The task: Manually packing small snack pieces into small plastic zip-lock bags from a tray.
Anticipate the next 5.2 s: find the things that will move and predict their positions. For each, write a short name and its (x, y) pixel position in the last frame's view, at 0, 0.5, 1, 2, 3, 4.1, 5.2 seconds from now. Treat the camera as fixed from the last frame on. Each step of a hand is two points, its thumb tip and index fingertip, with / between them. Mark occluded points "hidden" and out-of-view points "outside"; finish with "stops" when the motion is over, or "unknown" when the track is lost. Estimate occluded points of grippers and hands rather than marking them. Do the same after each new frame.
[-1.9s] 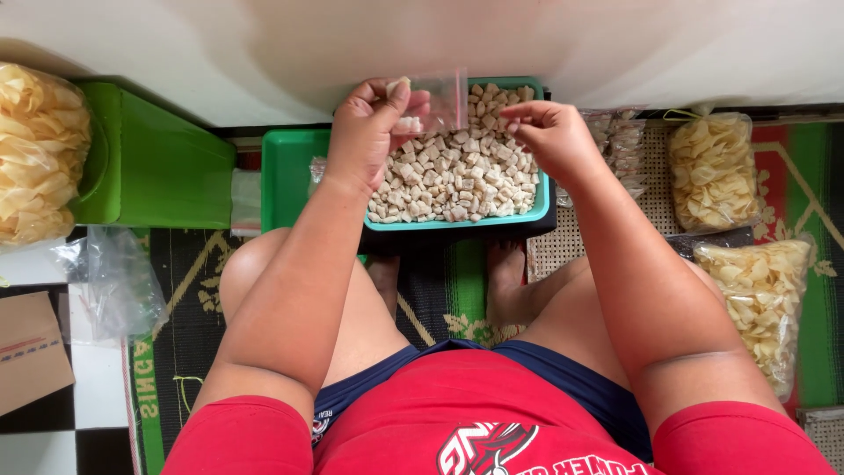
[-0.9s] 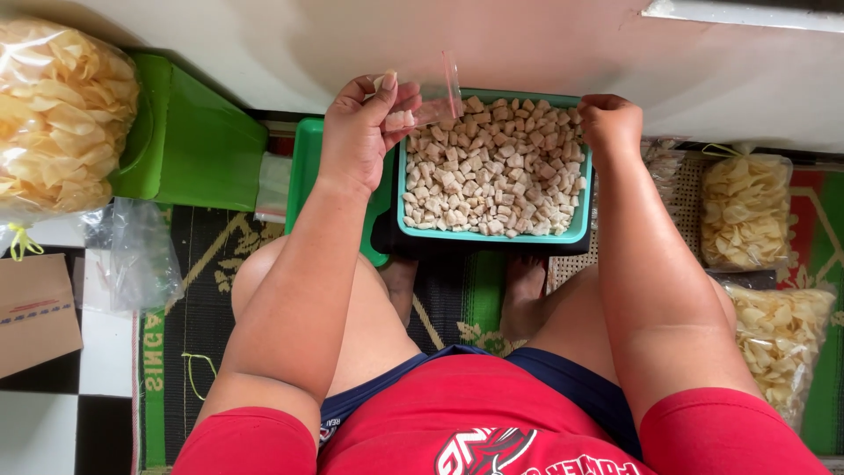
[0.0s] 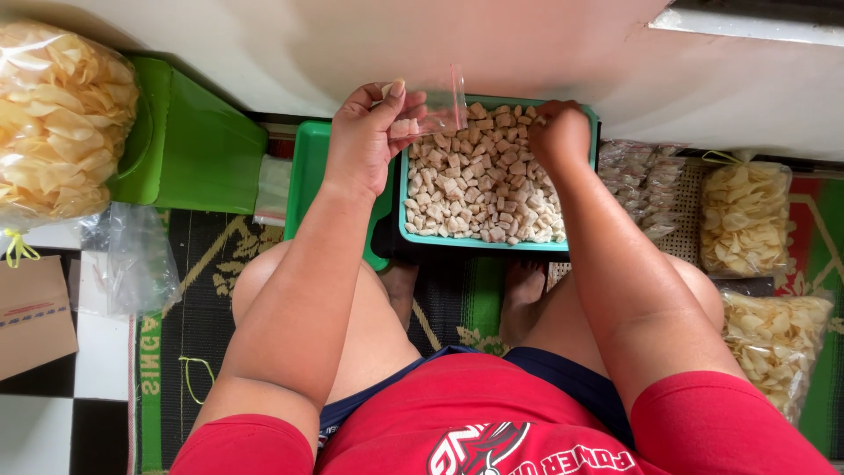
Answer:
small clear zip-lock bag: (427, 107) (436, 110) (440, 108) (548, 147) (570, 159) (564, 159) (573, 163)
beige snack piece: hidden hidden hidden (591, 152) (596, 170) (585, 159) (583, 156)
left hand: (403, 86)/(395, 95) (410, 87)/(401, 99) (418, 87)/(407, 101) (535, 122)/(523, 128) (562, 137)/(552, 138) (579, 158)/(555, 137) (568, 157)/(556, 139)
right hand: (543, 124)/(539, 110) (482, 127)/(488, 125) (484, 110)/(484, 96) (598, 158)/(603, 143) (597, 175)/(600, 159) (589, 174)/(596, 159) (592, 163)/(594, 161)

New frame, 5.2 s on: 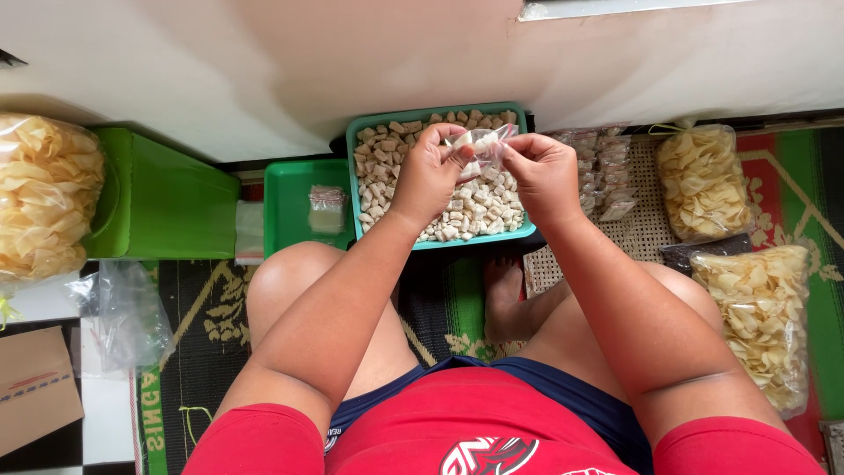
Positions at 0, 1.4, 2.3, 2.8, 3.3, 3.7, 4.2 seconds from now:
small clear zip-lock bag: (479, 149) (465, 151) (455, 152) (451, 145) (438, 140) (409, 125) (373, 114)
beige snack piece: (485, 141) (461, 136) (438, 135) (432, 126) (417, 121) (384, 109) (344, 103)
left hand: (470, 143)/(461, 131) (454, 136)/(438, 101) (437, 130)/(439, 121) (426, 130)/(409, 97) (417, 123)/(405, 103) (387, 116)/(381, 100) (348, 104)/(339, 94)
right hand: (495, 145)/(497, 144) (477, 163)/(471, 163) (465, 161)/(451, 153) (459, 154)/(445, 142) (450, 150)/(434, 137) (443, 134)/(442, 122) (429, 158)/(424, 160)

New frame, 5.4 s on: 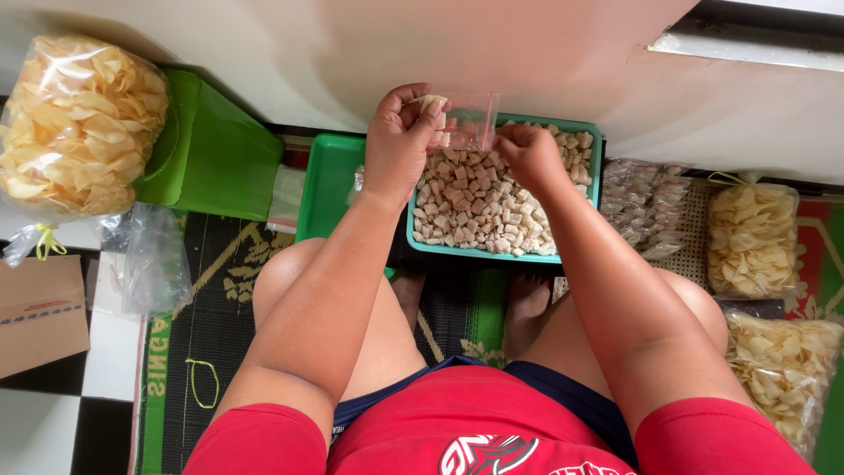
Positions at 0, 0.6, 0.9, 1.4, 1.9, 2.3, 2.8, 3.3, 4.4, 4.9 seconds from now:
small clear zip-lock bag: (462, 121) (505, 137) (531, 152) (549, 162) (552, 165) (547, 167) (537, 147) (499, 115) (501, 115) (487, 108)
beige snack piece: (434, 103) (480, 116) (507, 130) (530, 136) (533, 140) (530, 143) (516, 127) (473, 96) hidden (459, 92)
beige snack piece: hidden (548, 145) (560, 155) (548, 171) (539, 178) (534, 181) (530, 161) (497, 129) (497, 126) (484, 124)
left hand: (436, 106)/(429, 93) (480, 116)/(472, 99) (508, 132)/(501, 111) (529, 137)/(523, 114) (530, 141)/(524, 116) (525, 143)/(518, 122) (509, 128)/(500, 108) (479, 108)/(466, 84) (481, 104)/(470, 86) (460, 96)/(450, 81)
right hand: (492, 140)/(487, 142) (550, 150)/(554, 137) (563, 159)/(567, 147) (562, 185)/(563, 167) (565, 185)/(554, 176) (560, 188)/(546, 179) (565, 168)/(560, 152) (666, 267)/(606, 227) (580, 182)/(590, 169) (486, 194)/(474, 187)

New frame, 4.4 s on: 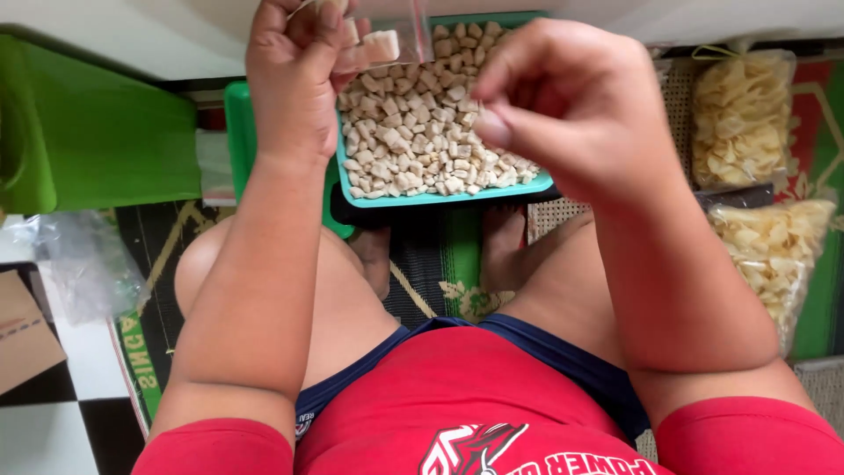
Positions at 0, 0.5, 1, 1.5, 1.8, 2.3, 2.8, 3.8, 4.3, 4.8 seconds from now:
small clear zip-lock bag: (382, 29) (369, 21) (364, 31) (385, 41) (419, 57) (467, 77) (466, 70) (463, 79) (465, 85) (450, 85)
beige snack piece: hidden (324, 5) (324, 17) (342, 25) (379, 34) (438, 53) (433, 48) (430, 56) (432, 62) (416, 62)
beige snack piece: (381, 46) (371, 45) (370, 54) (385, 63) (416, 79) (464, 100) (465, 91) (461, 100) (463, 105) (444, 106)
beige snack piece: hidden hidden hidden (450, 50) (486, 61) (508, 71) (493, 65) (464, 62) (461, 66) (447, 69)
left hand: (350, 18)/outside (324, 10)/outside (324, 20)/outside (344, 29)/outside (381, 40)/(359, 4) (442, 60)/(425, 22) (436, 51)/(418, 15) (452, 67)/(417, 15) (457, 68)/(443, 35) (455, 79)/(430, 24)
right hand: (471, 120)/(486, 97) (418, 130)/(403, 124) (400, 138)/(400, 124) (456, 62)/(461, 40) (485, 72)/(495, 42) (503, 84)/(514, 54) (503, 77)/(510, 67) (498, 93)/(484, 70) (502, 101)/(480, 90) (490, 98)/(458, 99)

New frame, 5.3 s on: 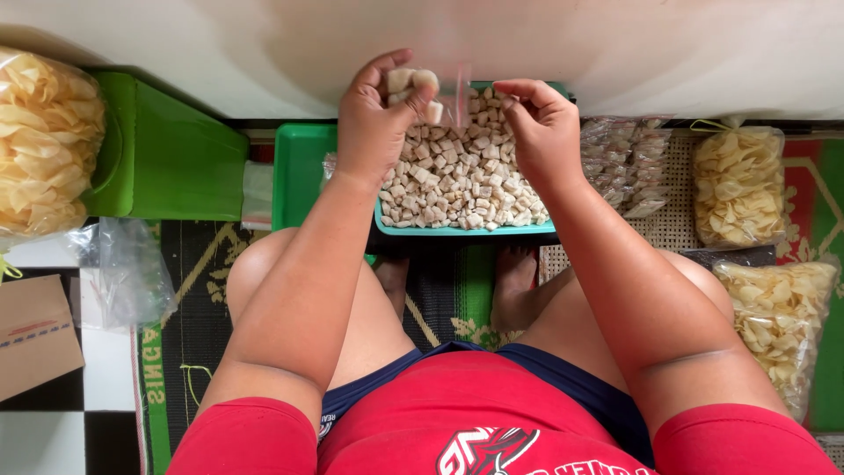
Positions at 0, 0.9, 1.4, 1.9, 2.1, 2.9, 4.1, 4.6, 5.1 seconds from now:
small clear zip-lock bag: (430, 96) (385, 90) (411, 103) (483, 140) (500, 144) (510, 139) (510, 141) (506, 141) (494, 133)
beige snack piece: (400, 80) (351, 86) (377, 95) (453, 125) (473, 128) (486, 125) (486, 126) (481, 127) (467, 120)
beige snack piece: (433, 113) (388, 109) (412, 121) (479, 157) (497, 163) hidden hidden hidden hidden
beige snack piece: (425, 80) (375, 78) (404, 90) (479, 125) (498, 130) (509, 124) (508, 131) (500, 129) (487, 123)
beige snack piece: hidden hidden (470, 139) (529, 137) (539, 147) (533, 139) (530, 133) (521, 128) (508, 123)
left hand: (432, 90)/(412, 58) (378, 84)/(376, 70) (410, 97)/(404, 86) (488, 131)/(481, 115) (509, 136)/(501, 119) (516, 126)/(508, 116) (521, 144)/(509, 120) (516, 135)/(498, 114) (506, 134)/(490, 99)
right hand: (505, 99)/(495, 90) (447, 175)/(440, 171) (464, 136)/(463, 133) (524, 140)/(533, 126) (535, 149)/(543, 134) (531, 152)/(542, 140) (525, 149)/(538, 135) (521, 146)/(533, 132) (521, 145)/(520, 136)

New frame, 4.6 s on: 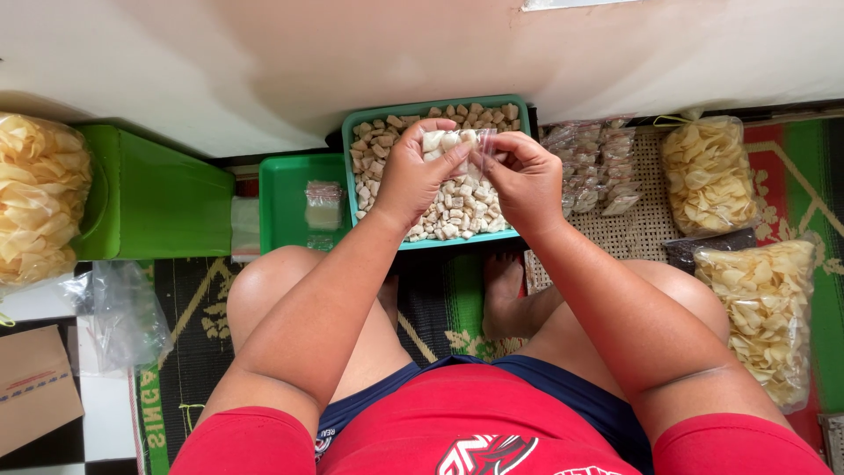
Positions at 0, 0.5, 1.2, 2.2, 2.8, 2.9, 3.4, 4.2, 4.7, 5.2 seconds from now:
small clear zip-lock bag: (458, 150) (445, 144) (377, 115) (357, 119) (378, 121) (382, 122) (380, 119) (407, 141) (438, 156) (443, 153)
beige snack piece: (433, 140) (418, 135) (345, 110) (326, 115) (347, 115) (351, 116) (350, 113) (377, 131) (409, 141) (413, 140)
beige snack piece: (451, 140) (437, 136) (365, 105) (346, 110) (367, 111) (371, 112) (370, 109) (397, 131) (429, 143) (433, 142)
beige snack piece: (470, 137) (456, 134) (385, 100) (365, 104) (386, 106) (390, 107) (388, 104) (416, 127) (448, 143) (452, 144)
beige snack piece: hidden hidden hidden (415, 133) (471, 156) (472, 162) hidden hidden hidden hidden
beige snack piece: hidden hidden hidden hidden hidden hidden hidden (447, 137) (460, 170) (453, 171)
left hand: (466, 145)/(450, 127) (456, 144)/(439, 114) (389, 114)/(366, 88) (370, 117)/(350, 94) (389, 118)/(371, 96) (394, 121)/(374, 98) (390, 119)/(372, 96) (417, 138)/(402, 119) (446, 154)/(430, 126) (449, 151)/(432, 124)
right hand: (472, 154)/(480, 139) (470, 153)/(467, 144) (441, 190)/(437, 188) (416, 136)/(419, 131) (472, 154)/(475, 157) (469, 160)/(472, 164) (431, 195)/(413, 192) (444, 139)/(448, 128) (452, 174)/(455, 159) (467, 171)/(464, 168)

